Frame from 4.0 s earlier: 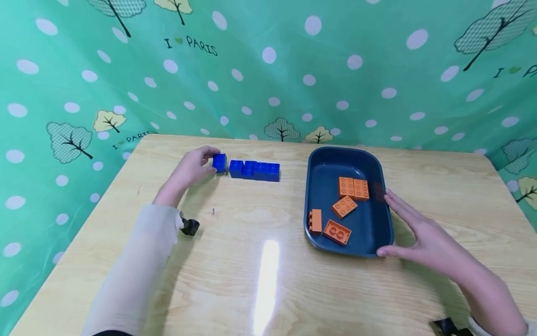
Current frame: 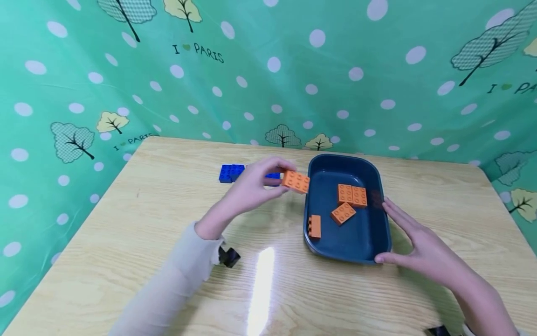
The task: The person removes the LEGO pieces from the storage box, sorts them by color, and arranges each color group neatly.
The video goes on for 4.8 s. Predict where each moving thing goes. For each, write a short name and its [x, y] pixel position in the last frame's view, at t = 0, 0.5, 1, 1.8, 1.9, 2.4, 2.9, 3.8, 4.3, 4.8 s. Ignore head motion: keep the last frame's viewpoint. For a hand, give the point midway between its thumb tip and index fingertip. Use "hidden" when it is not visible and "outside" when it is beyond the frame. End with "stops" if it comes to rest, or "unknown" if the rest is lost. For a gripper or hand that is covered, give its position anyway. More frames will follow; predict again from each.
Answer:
orange brick: [295, 182] [264, 185] [265, 193] stops
orange brick: [343, 213] [343, 213] [343, 213] [343, 213] [343, 213] [343, 213] [343, 213] [348, 213] [331, 189] [255, 178]
left hand: [290, 181] [254, 184] [255, 193] [257, 193] [257, 190] [287, 183] [330, 193] [341, 207] [321, 187] [244, 178]

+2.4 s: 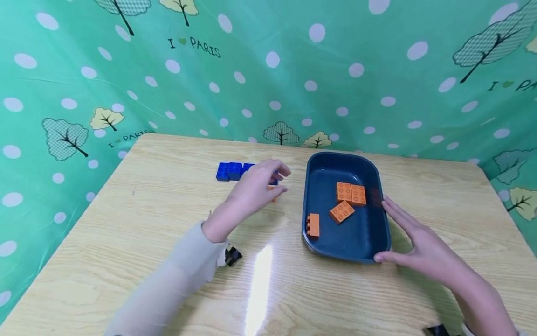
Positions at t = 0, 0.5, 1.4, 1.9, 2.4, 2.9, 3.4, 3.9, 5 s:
orange brick: [341, 212] [341, 212] [347, 211] [330, 187] [252, 176] [242, 189] [245, 191] stops
left hand: [285, 182] [329, 192] [340, 205] [320, 185] [241, 176] [230, 188] [233, 190] [235, 185] [302, 168]

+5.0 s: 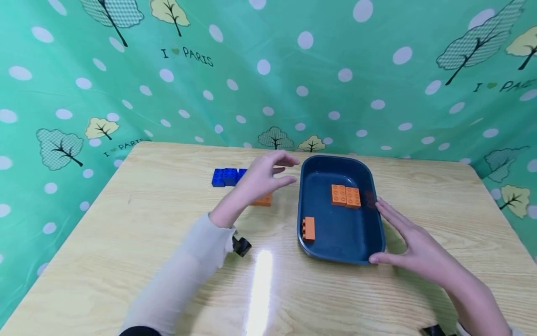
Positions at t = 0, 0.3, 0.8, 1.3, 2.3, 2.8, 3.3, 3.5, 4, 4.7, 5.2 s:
orange brick: [338, 194] [338, 194] [338, 194] [340, 200] [342, 223] [331, 196] [231, 184] [220, 191] [221, 195] stops
left hand: [295, 172] [329, 180] [338, 185] [341, 192] [337, 219] [323, 195] [221, 185] [208, 190] [210, 196] [228, 176] [318, 178]

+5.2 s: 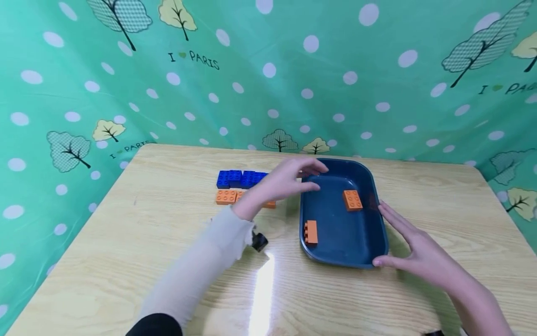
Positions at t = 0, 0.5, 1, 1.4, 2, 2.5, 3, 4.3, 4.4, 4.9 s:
orange brick: [352, 200] [352, 200] [350, 210] [355, 199] [218, 178] [205, 196] stops
left hand: [322, 180] [349, 195] [345, 205] [346, 195] [207, 177] [193, 196] [203, 185] [354, 220] [349, 220] [355, 238]

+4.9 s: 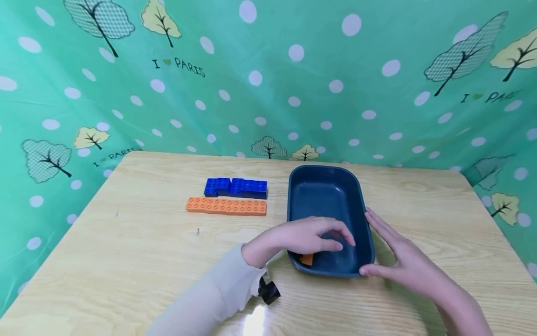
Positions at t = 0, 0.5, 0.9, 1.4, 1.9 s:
orange brick: [307, 258] [310, 252] [331, 244] [332, 237] [245, 193]
left hand: [344, 247] [308, 246] [327, 239] [326, 235] [243, 191]

